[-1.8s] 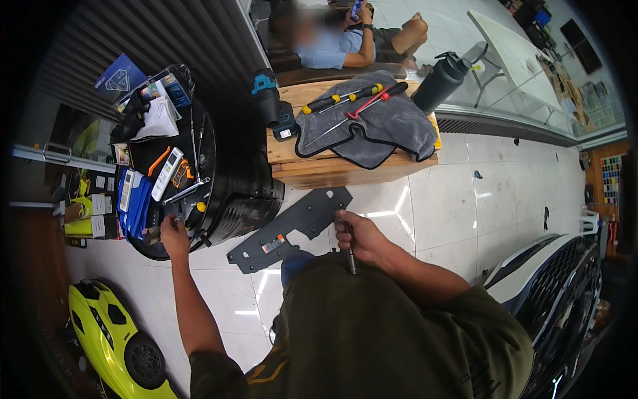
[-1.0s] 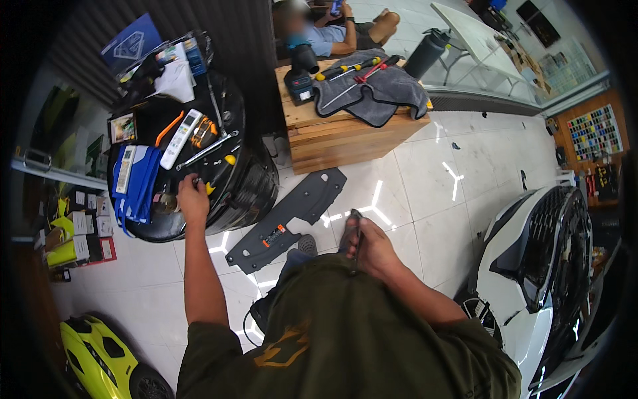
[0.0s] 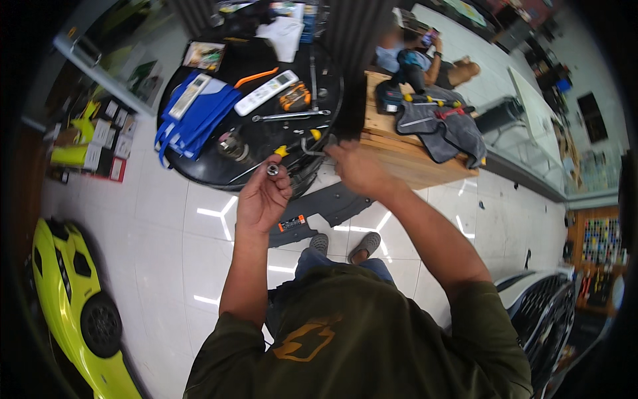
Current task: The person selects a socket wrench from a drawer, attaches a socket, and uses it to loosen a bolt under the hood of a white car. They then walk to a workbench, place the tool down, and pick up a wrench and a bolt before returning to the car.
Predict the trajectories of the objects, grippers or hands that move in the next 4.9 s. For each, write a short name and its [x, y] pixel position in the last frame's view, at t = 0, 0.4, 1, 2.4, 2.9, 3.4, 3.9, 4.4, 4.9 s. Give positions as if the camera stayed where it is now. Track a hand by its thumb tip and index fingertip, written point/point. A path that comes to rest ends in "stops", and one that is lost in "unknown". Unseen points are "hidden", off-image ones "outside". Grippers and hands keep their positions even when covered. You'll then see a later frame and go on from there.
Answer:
L-shaped socket wrench: [321, 152] [283, 136] [283, 136] hidden hidden hidden hidden hidden hidden
small chrome socket: [272, 171] [251, 210] [359, 202] hidden hidden hidden hidden [600, 229] [589, 266]
left hand: [261, 167]/[276, 159] [239, 208]/[250, 205] [346, 201]/[354, 189] [610, 228]/[605, 235] [611, 230]/[608, 237] [612, 217]/[610, 223] [613, 216]/[611, 221] [600, 228]/[600, 229] [590, 267]/[589, 267]
right hand: [342, 166]/[332, 154] [298, 132]/[291, 130] [402, 231]/[402, 226] [433, 327]/[430, 328] [493, 278]/[488, 280] [536, 264]/[533, 266] [546, 254]/[543, 255] [563, 265]/[561, 266] [555, 282]/[553, 283]

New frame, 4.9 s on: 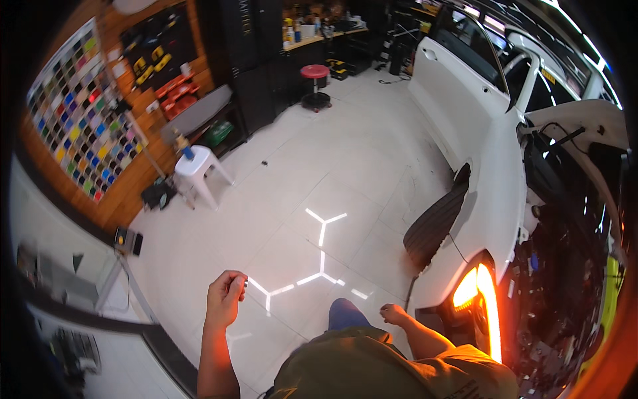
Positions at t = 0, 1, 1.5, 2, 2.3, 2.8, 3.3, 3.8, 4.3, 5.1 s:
small chrome socket: [242, 283] [310, 88] [340, 67] [344, 52] [353, 49] [341, 35] hidden hidden hidden hidden
left hand: [241, 278]/[244, 278] [314, 89]/[313, 91] [341, 68]/[341, 69] [346, 53]/[347, 54] [353, 49]/[354, 50] [342, 35]/[342, 36] [313, 26]/[310, 30] stops
right hand: [381, 316]/[382, 315] [356, 140]/[357, 145] [380, 108]/[381, 112] [371, 80]/[372, 84] [376, 77]/[377, 81] [365, 35]/[365, 36] [335, 22]/[333, 21] [329, 22]/[327, 23] [321, 23]/[319, 23] [311, 34]/[311, 36]

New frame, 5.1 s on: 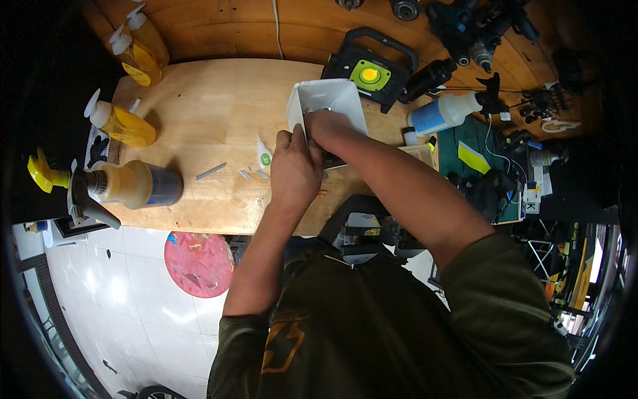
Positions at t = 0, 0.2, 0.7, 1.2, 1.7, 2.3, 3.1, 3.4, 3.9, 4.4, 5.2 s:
small chrome socket: hidden hidden [299, 151] [310, 217] [333, 233] [327, 233] hidden hidden hidden [328, 205] [357, 247]
metal socket adapter bit: hidden hidden [325, 150] [332, 216] [343, 233] [345, 232] hidden hidden hidden [349, 201] hidden
left hand: [310, 144]/[301, 125] [306, 143]/[295, 129] [281, 139]/[307, 143] [319, 216]/[323, 209] [332, 237]/[329, 235] [336, 240]/[334, 224] [330, 257]/[329, 240] [325, 224]/[324, 217] [332, 223]/[332, 220] [331, 211]/[335, 194] [358, 250]/[357, 237]
right hand: [307, 131]/[311, 133] [311, 136]/[313, 134] [345, 152]/[345, 146] [345, 223]/[344, 211] [349, 250]/[356, 241] [356, 242]/[362, 234] [347, 259]/[355, 253] [353, 232]/[361, 224] [352, 242]/[355, 232] [367, 208]/[362, 200] [379, 254]/[383, 245]

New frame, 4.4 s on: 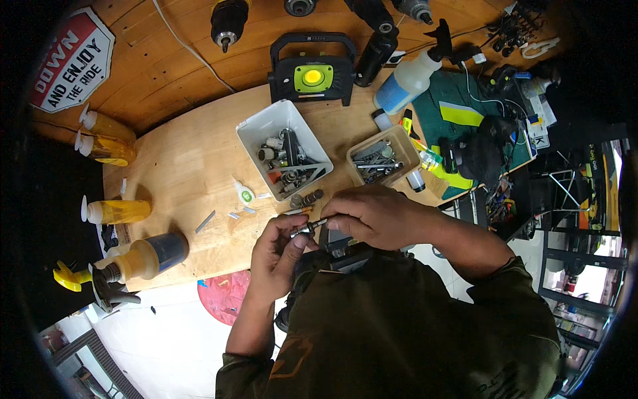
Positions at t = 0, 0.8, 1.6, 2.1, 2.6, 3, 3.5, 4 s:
small chrome socket: [300, 232] [339, 264] [346, 274] [328, 273] [330, 267] [328, 264] [327, 261] [326, 256]
metal socket adapter bit: [317, 223] hidden [349, 267] [329, 264] [331, 259] [329, 256] [328, 252] [327, 248]
left hand: [304, 238]/[304, 220] [341, 267]/[337, 254] [351, 272]/[345, 266] [334, 272]/[328, 266] [335, 265]/[328, 261] [332, 262]/[326, 258] [329, 260]/[326, 256] [328, 256]/[327, 255]
right hand: [333, 227]/[330, 218] [359, 268]/[365, 255] [384, 168]/[383, 169] [382, 157]/[378, 158] [384, 169]/[383, 167] [407, 149]/[406, 146] [408, 157]/[407, 159] [379, 169]/[371, 168]

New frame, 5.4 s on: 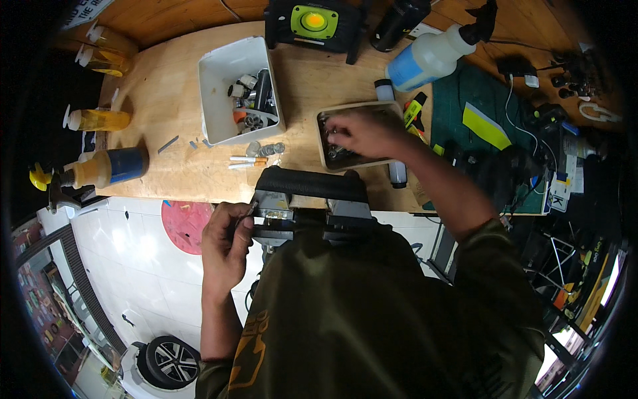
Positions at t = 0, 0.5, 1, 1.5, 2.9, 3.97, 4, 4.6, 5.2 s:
small chrome socket: [246, 218] [246, 213] [248, 213] [247, 213] [248, 213] [252, 212] [253, 211] [292, 200] [245, 289]
metal socket adapter bit: [252, 208] [252, 205] [253, 203] [252, 204] [256, 203] [246, 198] [248, 197] [295, 182] [233, 272]
silver open-end wrench: hidden hidden hidden hidden hidden [369, 124] [369, 124] [349, 151] [271, 259]
left hand: [248, 218]/[251, 212] [247, 214]/[251, 211] [247, 215]/[250, 211] [248, 213]/[251, 210] [252, 215]/[254, 208] [262, 212]/[256, 201] [266, 211]/[259, 200] [304, 200]/[295, 182] [231, 282]/[236, 265]
right hand: [337, 138]/[339, 130] [364, 144]/[363, 138] [347, 141]/[343, 131] [357, 140]/[345, 131] [357, 113]/[353, 106] [416, 99]/[407, 99] [417, 99]/[407, 99] [405, 120]/[389, 117] [298, 268]/[286, 257]

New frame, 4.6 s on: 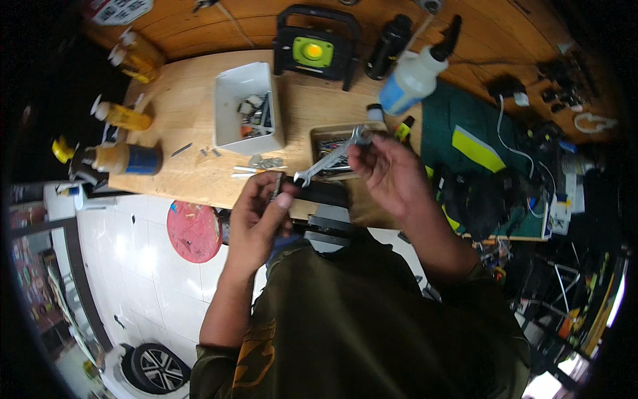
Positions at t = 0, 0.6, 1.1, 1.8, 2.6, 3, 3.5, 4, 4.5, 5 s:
small chrome socket: [275, 197] [226, 274] [167, 357] [137, 363] [86, 336] [74, 331] [76, 336] [88, 359] [98, 375] [110, 388]
metal socket adapter bit: [279, 182] [217, 255] [161, 353] [133, 361] [84, 333] [72, 328] [74, 334] [86, 358] [97, 374] [111, 390]
silver open-end wrench: [328, 160] [251, 246] [175, 348] [130, 346] [85, 331] [69, 319] [73, 331] [81, 349] [96, 373] [109, 388]
left hand: [284, 196]/[280, 183] [214, 263]/[221, 250] [169, 356]/[167, 351] [135, 365]/[131, 356] [86, 336]/[85, 333] [74, 332]/[73, 329] [74, 335]/[75, 333] [81, 352]/[82, 351] [96, 375]/[98, 375] [125, 382]/[127, 382]
right hand: [378, 132]/[364, 130] [273, 257]/[264, 246] [183, 351]/[172, 344] [129, 346]/[131, 345] [83, 330]/[85, 330] [69, 319]/[70, 319] [74, 332]/[75, 332] [81, 349]/[81, 348] [96, 373]/[96, 372] [110, 388]/[110, 388]

